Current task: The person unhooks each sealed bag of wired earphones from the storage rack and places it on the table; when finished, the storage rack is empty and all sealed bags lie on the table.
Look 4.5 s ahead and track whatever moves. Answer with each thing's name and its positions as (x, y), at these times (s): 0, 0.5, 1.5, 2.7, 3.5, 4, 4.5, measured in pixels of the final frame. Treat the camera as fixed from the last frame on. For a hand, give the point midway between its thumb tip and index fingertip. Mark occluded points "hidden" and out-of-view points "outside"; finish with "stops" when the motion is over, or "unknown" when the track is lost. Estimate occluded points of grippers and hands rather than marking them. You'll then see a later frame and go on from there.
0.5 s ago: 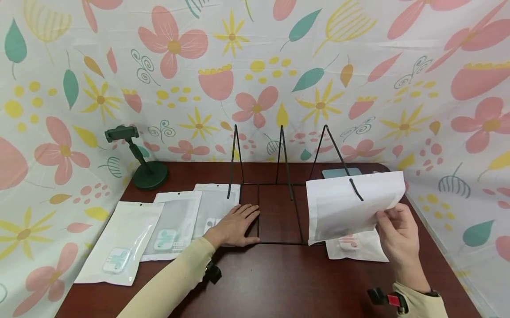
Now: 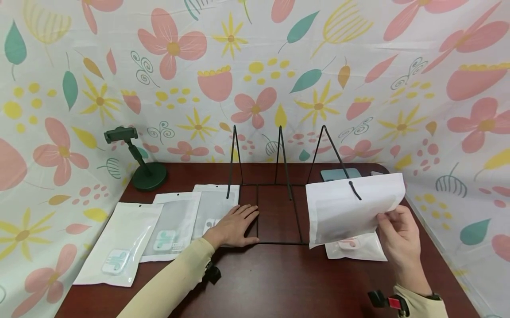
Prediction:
white sealed bag with black earphones: (352, 208) (354, 213) (360, 222) (383, 226) (408, 223) (408, 223) (403, 222)
right hand: (387, 212) (390, 216) (398, 224) (418, 228) (449, 226) (453, 224) (446, 220)

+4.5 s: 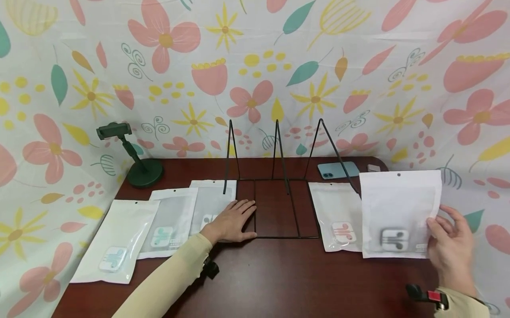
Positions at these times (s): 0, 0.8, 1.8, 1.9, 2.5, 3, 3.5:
white sealed bag with black earphones: (399, 215) (393, 219) (386, 226) (385, 226) (386, 228) (386, 229) hidden
right hand: (441, 213) (426, 213) (422, 220) (422, 221) (421, 223) (419, 226) unknown

